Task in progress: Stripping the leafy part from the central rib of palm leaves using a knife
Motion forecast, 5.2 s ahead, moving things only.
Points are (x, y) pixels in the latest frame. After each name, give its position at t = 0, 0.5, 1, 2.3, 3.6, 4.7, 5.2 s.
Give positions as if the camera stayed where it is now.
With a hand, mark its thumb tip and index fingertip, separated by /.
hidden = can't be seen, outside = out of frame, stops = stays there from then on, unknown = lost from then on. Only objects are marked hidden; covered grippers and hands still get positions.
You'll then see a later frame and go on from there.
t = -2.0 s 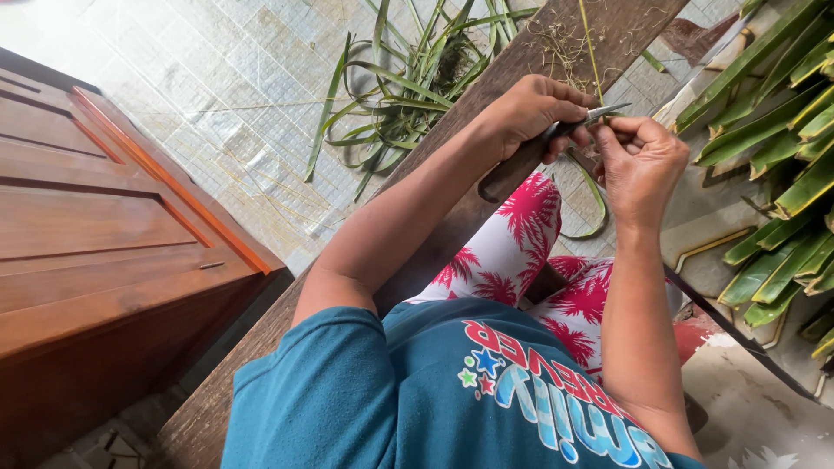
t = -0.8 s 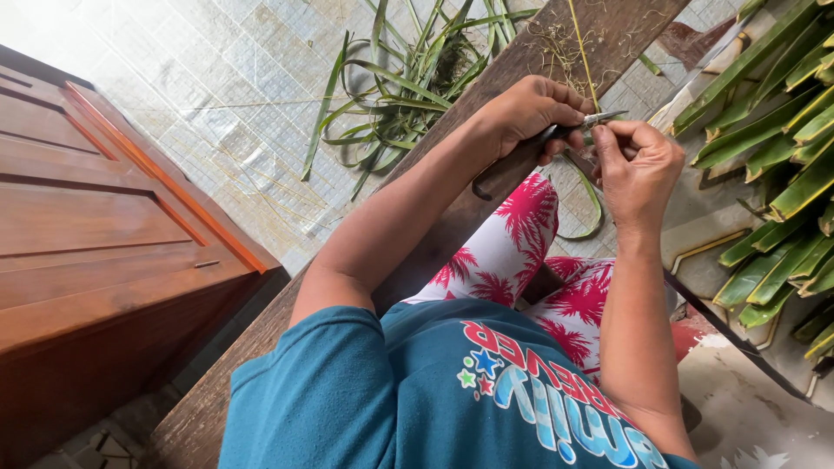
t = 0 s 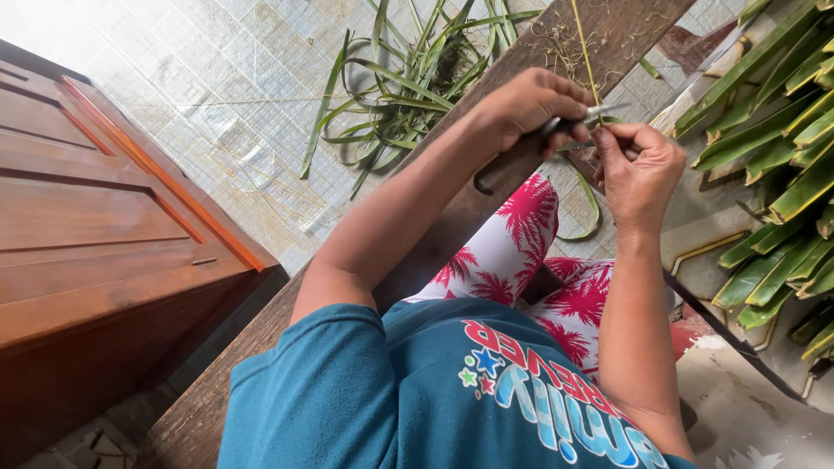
knife with dark wooden handle: (541, 135) (537, 124) (506, 72) (532, 124) (534, 120) (519, 70) (547, 140)
left hand: (582, 113)/(595, 109) (577, 102)/(586, 104) (537, 30)/(550, 24) (576, 96)/(592, 88) (577, 93)/(588, 91) (548, 24)/(558, 21) (587, 116)/(595, 113)

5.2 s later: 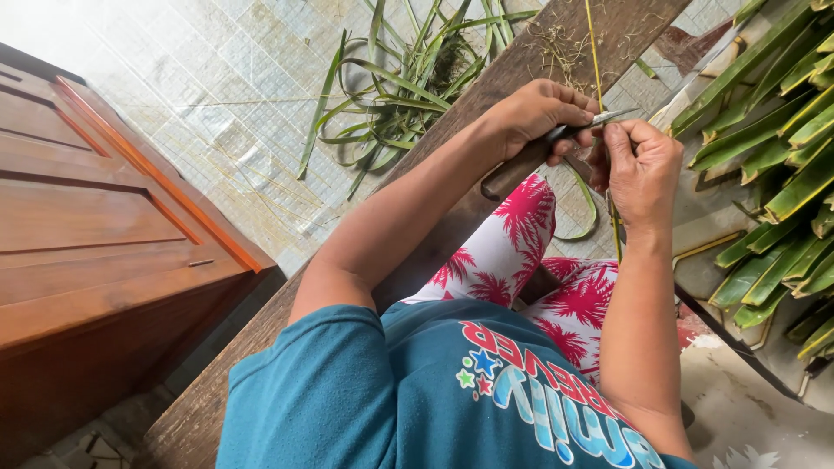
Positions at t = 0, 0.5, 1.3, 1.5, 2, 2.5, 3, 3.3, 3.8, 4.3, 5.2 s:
knife with dark wooden handle: (549, 141) (542, 124) (543, 136) (540, 132) (520, 65) (551, 137) (532, 96) (528, 107) (535, 112) (516, 76) (551, 136)
left hand: (589, 118)/(596, 115) (583, 97)/(593, 98) (584, 114)/(589, 114) (581, 111)/(587, 110) (543, 15)/(553, 9) (591, 114)/(605, 113) (571, 64)/(584, 61) (571, 71)/(584, 66) (578, 84)/(586, 83) (550, 27)/(568, 15) (594, 110)/(603, 109)

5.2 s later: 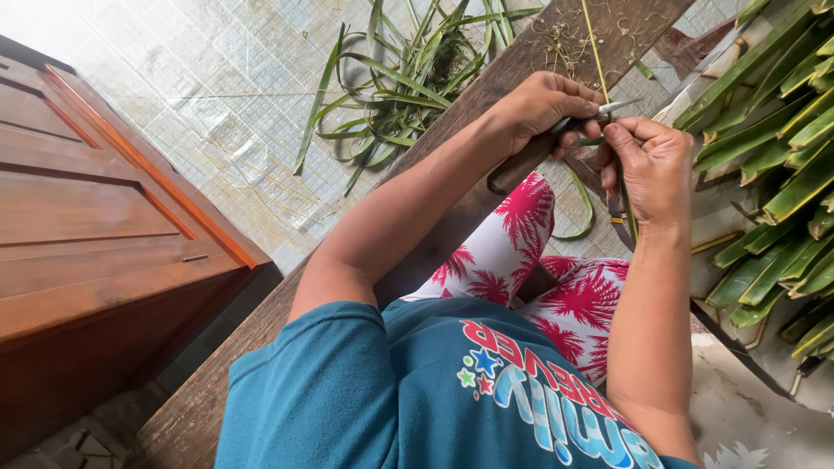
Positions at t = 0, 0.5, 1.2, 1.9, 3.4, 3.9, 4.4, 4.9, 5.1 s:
knife with dark wooden handle: (553, 134) (526, 80) (529, 105) (537, 129) (525, 80) (548, 117) (558, 141) stops
left hand: (596, 109)/(605, 108) (556, 36)/(568, 26) (573, 77)/(582, 75) (579, 107)/(591, 107) (559, 41)/(569, 39) (585, 86)/(593, 88) (598, 119)/(609, 118) (589, 114)/(596, 119) (591, 116)/(601, 116)
right hand: (605, 127)/(599, 127) (601, 134)/(593, 129) (597, 134)/(590, 131) (594, 133)/(595, 126) (593, 141)/(598, 130) (601, 139)/(605, 127) (611, 131)/(610, 127) (607, 130)/(607, 133) (612, 135)/(609, 138)

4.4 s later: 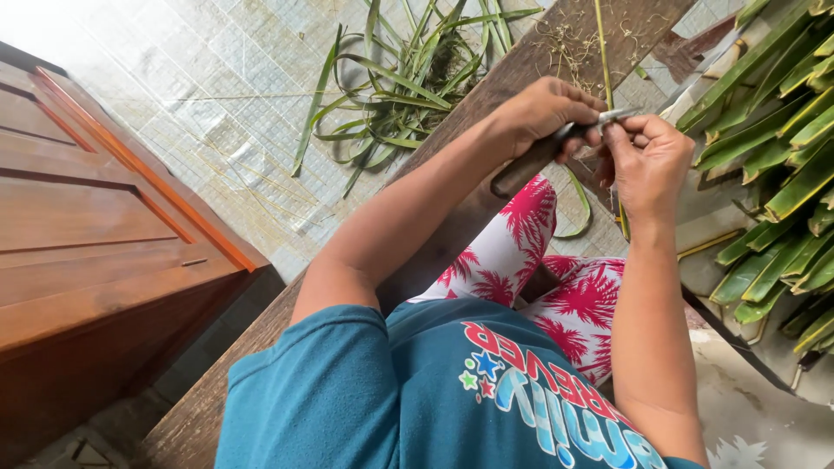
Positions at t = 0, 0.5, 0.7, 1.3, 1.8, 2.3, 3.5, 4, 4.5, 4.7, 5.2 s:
knife with dark wooden handle: (556, 139) (550, 133) (553, 136) (541, 100) (535, 85) (561, 124) (568, 123) (570, 114) (563, 90) (546, 47) (561, 118)
thin palm leaf rib: (609, 94) (603, 92) (605, 82) (604, 82) (597, 75) (617, 66) (615, 80) (625, 64) (604, 42) (588, 47) (600, 29)
left hand: (596, 117)/(607, 115) (587, 112)/(594, 116) (589, 113)/(599, 113) (582, 64)/(592, 56) (572, 42)/(580, 39) (602, 100)/(615, 94) (603, 101)/(612, 101) (601, 78)/(609, 71) (594, 51)/(602, 49) (562, 3)/outside (586, 87)/(595, 85)
right hand: (609, 128)/(608, 124) (605, 128)/(605, 130) (611, 132)/(607, 136) (607, 135)/(607, 137) (607, 136)/(606, 135) (618, 122)/(618, 120) (618, 126)/(617, 129) (627, 114)/(626, 114) (615, 115)/(617, 112) (605, 118)/(610, 114) (609, 99)/(610, 98)

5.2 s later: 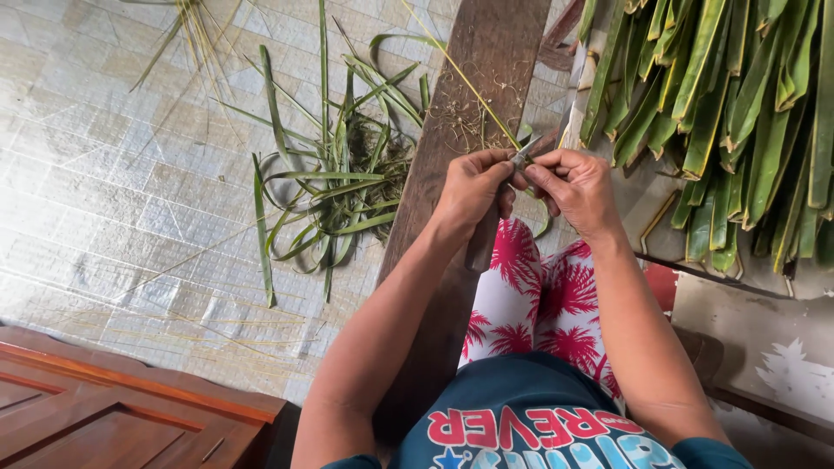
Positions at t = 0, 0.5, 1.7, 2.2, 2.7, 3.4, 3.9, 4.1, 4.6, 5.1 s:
knife with dark wooden handle: (498, 195) (501, 201) (487, 197) (421, 153) (482, 193) (438, 168) (478, 193) (451, 174) (475, 195) (433, 164)
thin palm leaf rib: (493, 116) (496, 124) (489, 134) (482, 144) (491, 138) (484, 151) (481, 137) (484, 145) (488, 138) (480, 145)
left hand: (506, 164)/(512, 155) (515, 173)/(518, 160) (495, 164)/(496, 155) (414, 120)/(413, 103) (496, 169)/(500, 159) (436, 133)/(438, 120) (492, 167)/(502, 162) (462, 142)/(473, 133) (493, 168)/(502, 162) (434, 126)/(441, 110)
right hand: (530, 168)/(531, 166) (531, 174)/(528, 174) (524, 182)/(522, 177) (527, 191)/(523, 176) (522, 183)/(519, 174) (523, 187)/(515, 179) (525, 189)/(521, 173) stops

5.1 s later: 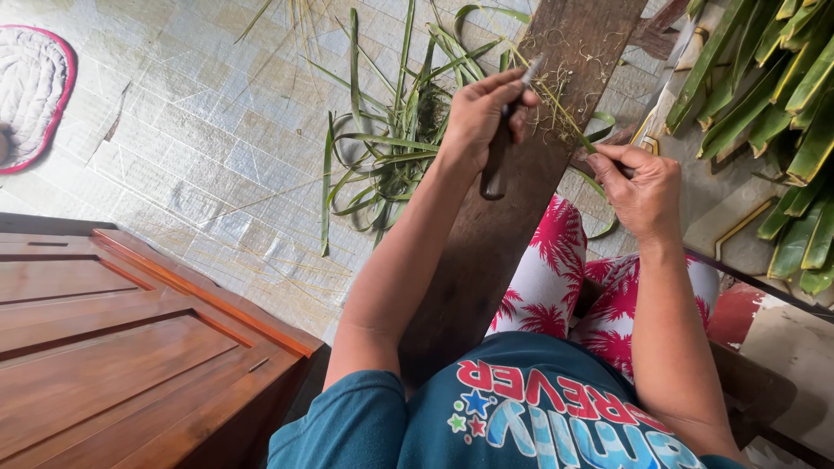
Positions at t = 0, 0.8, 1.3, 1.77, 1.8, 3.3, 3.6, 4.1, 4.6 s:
knife with dark wooden handle: (504, 122) (501, 123) (546, 163) (521, 137) (521, 133) (541, 160) (532, 149) (542, 162) (512, 131)
thin palm leaf rib: (558, 107) (557, 108) (576, 98) (565, 109) (565, 109) (567, 99) (557, 99) (561, 100) (556, 107)
left hand: (513, 81)/(523, 67) (509, 82)/(521, 71) (570, 133)/(583, 123) (543, 104)/(557, 94) (539, 100)/(554, 91) (567, 129)/(575, 128) (553, 116)/(562, 117) (569, 129)/(578, 129) (526, 94)/(537, 89)

